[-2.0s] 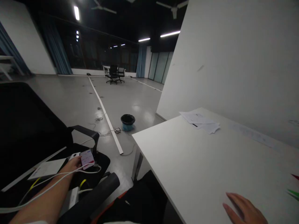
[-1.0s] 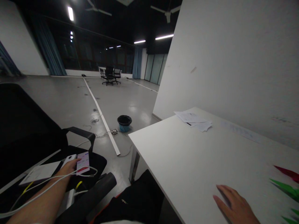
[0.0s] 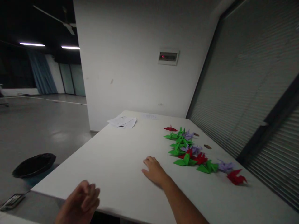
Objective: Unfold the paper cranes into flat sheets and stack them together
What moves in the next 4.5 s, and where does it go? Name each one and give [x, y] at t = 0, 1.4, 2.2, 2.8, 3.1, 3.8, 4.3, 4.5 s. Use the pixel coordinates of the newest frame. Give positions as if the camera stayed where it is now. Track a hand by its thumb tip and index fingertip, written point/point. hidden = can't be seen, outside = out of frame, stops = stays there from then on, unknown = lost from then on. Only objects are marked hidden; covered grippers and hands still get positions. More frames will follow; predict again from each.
green paper crane: [185, 161] [181, 162] [186, 163] [190, 165] [175, 165] [147, 158] [141, 158] [141, 159]
left hand: [94, 182]/[95, 194] [129, 151]/[127, 154] [129, 151]/[127, 155] [129, 150]/[126, 155] [136, 155]/[134, 159] [145, 163]/[150, 157] [141, 156]/[141, 156] [142, 155]/[142, 159]
right hand: [143, 170]/[143, 164] [183, 160]/[186, 164] unknown

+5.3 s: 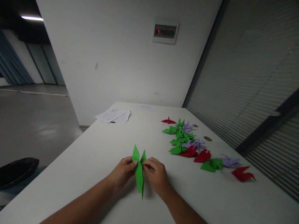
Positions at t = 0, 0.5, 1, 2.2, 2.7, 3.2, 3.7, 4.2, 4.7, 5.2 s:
green paper crane: [139, 169] [138, 167] [138, 163] [139, 169] [140, 169] [140, 170] [141, 170] [141, 172] [140, 168] [141, 169]
left hand: [139, 162]/[141, 162] [140, 164]/[137, 161] [138, 162]/[137, 162] [139, 171]/[140, 162] [140, 172]/[134, 167] [137, 174]/[140, 165] [137, 173]/[139, 164] [137, 174]/[140, 163] [139, 168]/[136, 156] [139, 172]/[133, 171]
right hand: [143, 166]/[142, 166] [141, 169]/[143, 166] [138, 175]/[140, 167] [142, 168]/[146, 175] [144, 168]/[145, 171] [145, 171]/[137, 158] [145, 170]/[140, 166] [146, 173]/[142, 171] [145, 166]/[146, 158] [145, 172]/[149, 172]

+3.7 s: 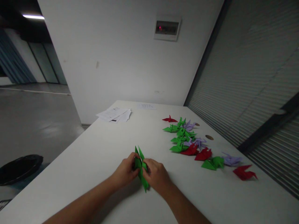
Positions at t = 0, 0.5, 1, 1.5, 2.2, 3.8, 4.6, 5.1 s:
left hand: [138, 170]/[140, 161] [138, 171]/[141, 161] [140, 166]/[137, 154] [140, 170]/[134, 168] [141, 167]/[137, 165] [142, 171]/[142, 166] [143, 171]/[136, 170] [140, 171]/[140, 164]
right hand: [145, 168]/[141, 164] [147, 170]/[143, 169] [146, 164]/[147, 156] [145, 170]/[149, 170] [144, 172]/[148, 172] [143, 170]/[146, 164] [139, 170]/[141, 166] [142, 166]/[144, 164]

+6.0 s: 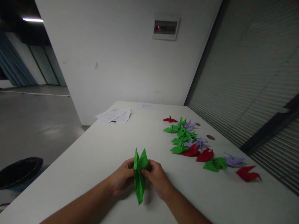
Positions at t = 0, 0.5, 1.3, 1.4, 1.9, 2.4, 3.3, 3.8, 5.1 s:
green paper crane: [140, 174] [139, 171] [140, 164] [140, 164] [141, 165] [143, 166] [143, 162] [143, 167] [139, 180]
left hand: [142, 173]/[144, 163] [140, 174]/[142, 162] [137, 161]/[130, 157] [136, 161]/[129, 155] [135, 163]/[134, 162] [134, 168]/[138, 168] [134, 164]/[134, 161] [141, 167]/[139, 155] [140, 169]/[143, 163]
right hand: [139, 172]/[140, 167] [141, 169]/[144, 168] [143, 163]/[146, 162] [143, 164]/[146, 161] [152, 162]/[148, 161] [144, 170]/[145, 160] [152, 166]/[147, 161] [144, 171]/[140, 166] [148, 165]/[145, 159]

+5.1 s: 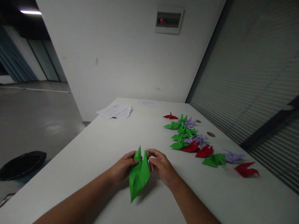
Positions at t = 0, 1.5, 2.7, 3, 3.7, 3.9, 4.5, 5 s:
green paper crane: [139, 173] [142, 155] [135, 166] [138, 169] [145, 168] [147, 168] [145, 161] [145, 162]
left hand: [139, 163]/[143, 157] [134, 154]/[130, 141] [136, 161]/[134, 150] [137, 164]/[137, 152] [139, 163]/[137, 147] [139, 164]/[138, 148] [135, 158]/[128, 155] [135, 156]/[133, 164]
right hand: [148, 158]/[145, 153] [156, 149]/[157, 152] [142, 168]/[146, 153] [146, 167]/[141, 157] unknown

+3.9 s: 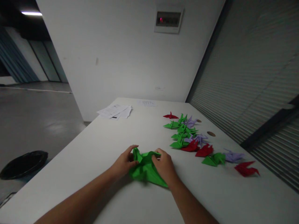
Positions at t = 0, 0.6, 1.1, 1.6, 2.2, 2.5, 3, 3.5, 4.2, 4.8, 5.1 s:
green paper crane: [146, 167] [144, 159] [145, 161] [142, 168] [144, 172] [141, 165] [107, 137] [97, 133] [94, 134] stops
green paper crane: [178, 144] [178, 144] [178, 144] [178, 144] [178, 144] [178, 144] [178, 144] [179, 144] [154, 153] [150, 154] [150, 153]
left hand: [139, 163]/[138, 147] [135, 157]/[128, 154] [135, 155]/[133, 163] [127, 163]/[133, 157] [140, 177]/[146, 163] [135, 183]/[138, 156] [106, 147]/[102, 136] [100, 137]/[97, 131] [156, 160]/[152, 148] [148, 154]/[150, 157] [143, 149]/[146, 154]
right hand: [154, 156]/[155, 158] [157, 158]/[158, 153] [158, 161]/[155, 153] [159, 161]/[154, 150] [150, 166]/[144, 167] [146, 176]/[146, 156] [150, 166]/[151, 150] [178, 142]/[181, 138] [156, 154]/[154, 154] [151, 157]/[151, 158] [155, 152]/[156, 148]

